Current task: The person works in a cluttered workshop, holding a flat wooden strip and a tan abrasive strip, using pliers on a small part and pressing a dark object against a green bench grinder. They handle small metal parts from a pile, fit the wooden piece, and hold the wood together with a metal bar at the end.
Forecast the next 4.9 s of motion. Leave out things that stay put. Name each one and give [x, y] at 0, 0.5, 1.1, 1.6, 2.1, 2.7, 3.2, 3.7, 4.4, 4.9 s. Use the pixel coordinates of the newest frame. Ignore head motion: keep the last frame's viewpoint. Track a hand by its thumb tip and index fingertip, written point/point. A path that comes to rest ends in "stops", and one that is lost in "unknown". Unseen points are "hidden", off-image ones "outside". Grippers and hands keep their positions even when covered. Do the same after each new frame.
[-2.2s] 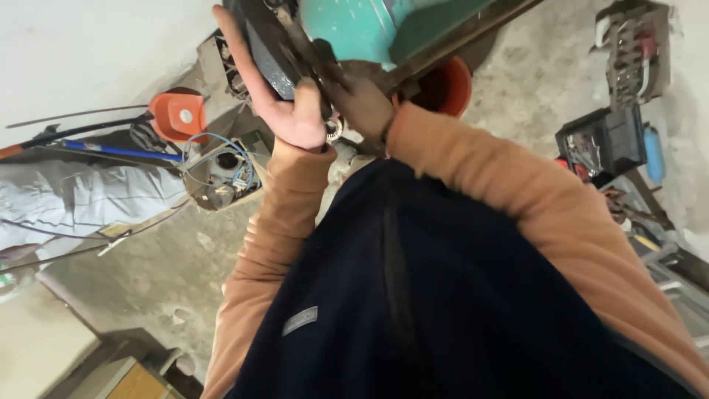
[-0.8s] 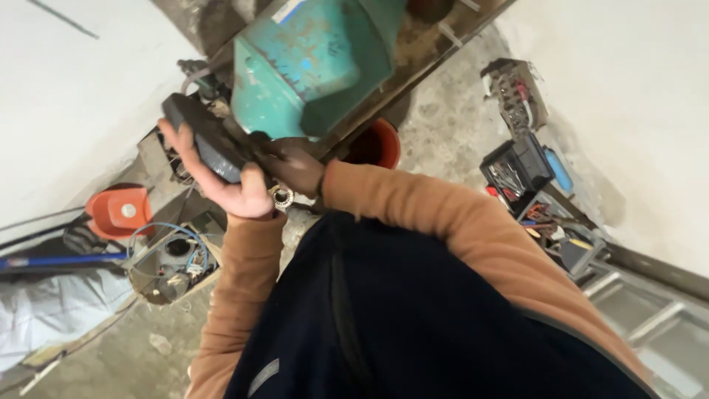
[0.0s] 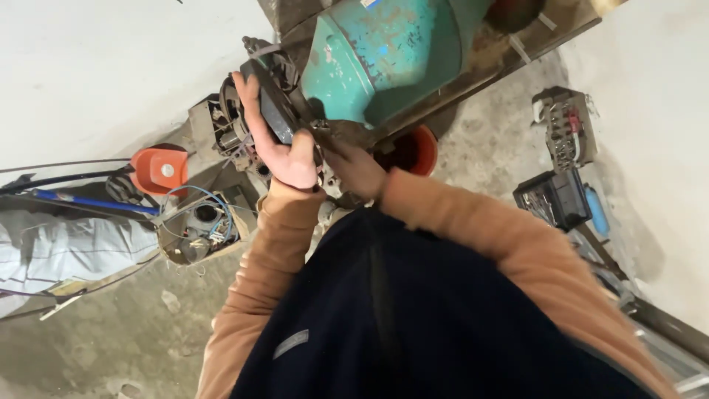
flat wooden strip: [321, 140] [331, 147] [331, 150] [334, 150] [325, 140] [315, 129] [321, 138] [335, 152] [329, 148] [309, 126]
left hand: [302, 128]/[256, 85] [301, 127]/[255, 82] [298, 127]/[251, 79] [302, 138]/[258, 86] [302, 131]/[255, 85] [302, 137]/[257, 91] [303, 136]/[256, 90] [305, 138]/[259, 90] [303, 134]/[258, 91] [307, 142]/[261, 98]
right hand: [321, 151]/[311, 136] [325, 148]/[312, 134] [330, 158]/[318, 142] [329, 158]/[316, 139] [324, 153]/[313, 140] [321, 145]/[311, 138] [321, 144]/[311, 141] [331, 161]/[321, 147] [331, 161]/[320, 143] [313, 135]/[302, 130]

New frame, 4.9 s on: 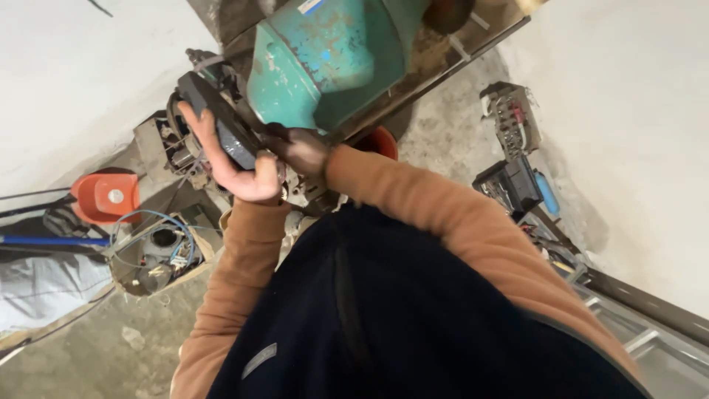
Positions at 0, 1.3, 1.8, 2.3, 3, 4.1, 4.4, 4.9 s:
flat wooden strip: [266, 137] [299, 158] [287, 144] [282, 137] hidden hidden hidden [287, 150]
left hand: [263, 153]/[209, 112] [261, 148]/[208, 101] [267, 152]/[216, 112] [266, 150]/[212, 106] [269, 155]/[216, 112] [273, 150]/[224, 112] [277, 154]/[227, 117] [270, 148]/[216, 111]
right hand: [270, 146]/[259, 142] [287, 159]/[273, 152] [282, 154]/[271, 140] [279, 146]/[272, 148] [276, 146]/[264, 137] [284, 145]/[278, 145] [284, 149]/[270, 143] [295, 164]/[287, 157]

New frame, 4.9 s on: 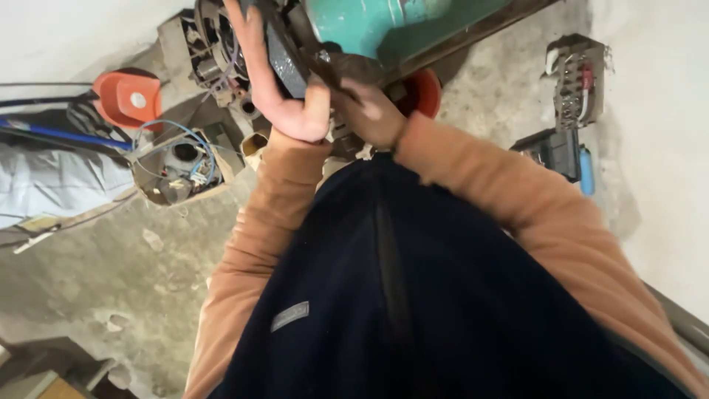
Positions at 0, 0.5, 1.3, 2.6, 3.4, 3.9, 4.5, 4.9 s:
flat wooden strip: [330, 80] [365, 109] [361, 198] [270, 259] [356, 287] [332, 380] outside outside
left hand: [315, 76]/[258, 15] [321, 75]/[267, 19] [348, 213]/[346, 191] [253, 287]/[248, 267] [343, 324]/[334, 309] outside/[328, 396] outside outside
right hand: [337, 99]/[328, 89] [376, 130]/[360, 100] [381, 215]/[360, 200] [292, 252]/[286, 236] [372, 275]/[366, 266] [339, 369]/[331, 359] outside outside

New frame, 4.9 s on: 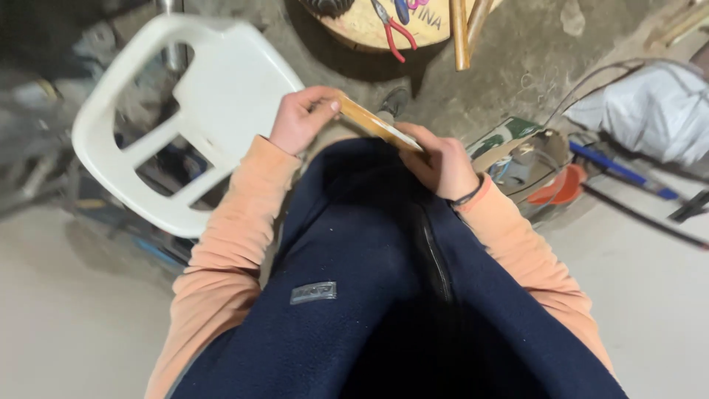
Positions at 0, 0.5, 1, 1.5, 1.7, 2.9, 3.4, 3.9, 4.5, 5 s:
flat wooden strip: [379, 124] [391, 57] outside outside outside outside outside outside [358, 39] [394, 102]
motor stator with copper windings: [327, 4] [327, 4] outside outside outside outside outside [332, 8] [330, 4] outside
left hand: [335, 109]/[341, 102] [316, 56]/[320, 40] outside outside outside outside outside outside outside outside
right hand: [403, 156]/[398, 126] [414, 83]/[408, 50] [351, 14]/outside outside outside outside outside outside [351, 69]/[367, 53] [392, 133]/[406, 112]

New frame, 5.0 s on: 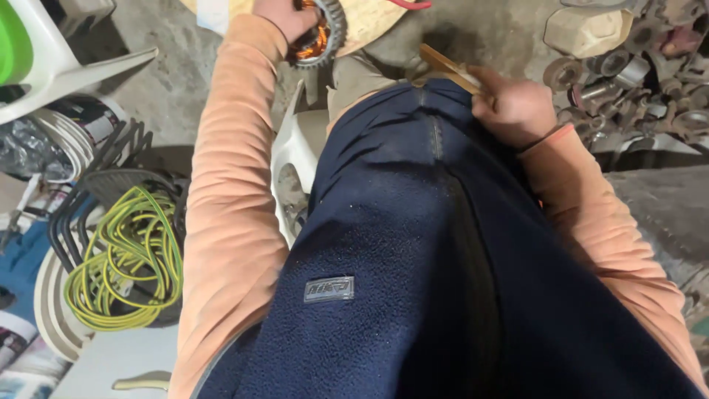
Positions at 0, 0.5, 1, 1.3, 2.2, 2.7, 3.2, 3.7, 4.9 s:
flat wooden strip: [452, 70] [528, 71] [475, 53] [441, 36] [419, 24] [399, 17] [379, 7] [375, 17] outside
motor stator with copper windings: [315, 31] [344, 32] [325, 24] [308, 31] [290, 40] [284, 40] [276, 37] [276, 40] [271, 40]
left hand: [316, 15]/[314, 2] outside outside outside [301, 17]/outside [293, 12]/outside [291, 14]/outside [304, 29]/outside [291, 3]/outside
right hand: [476, 99]/[473, 66] [545, 97]/[542, 74] [499, 81]/[497, 48] [467, 67]/[465, 33] [452, 50]/[442, 12] [426, 39]/[417, 0] [402, 31]/outside [394, 49]/[391, 5] [403, 12]/outside

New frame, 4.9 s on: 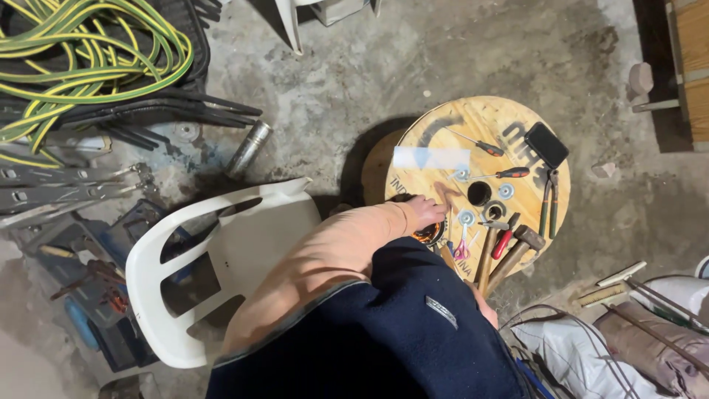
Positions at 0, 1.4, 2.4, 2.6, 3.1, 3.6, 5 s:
flat wooden strip: [456, 269] [455, 297] [473, 388] outside outside outside outside
motor stator with copper windings: [428, 225] [431, 232] [486, 329] [486, 329] hidden hidden hidden
left hand: [430, 220]/[440, 217] [422, 213]/[423, 212] [456, 254]/[462, 246] [486, 355]/[482, 347] outside outside outside
right hand: [463, 298]/[468, 282] [453, 317]/[459, 303] outside/[468, 390] outside outside outside outside

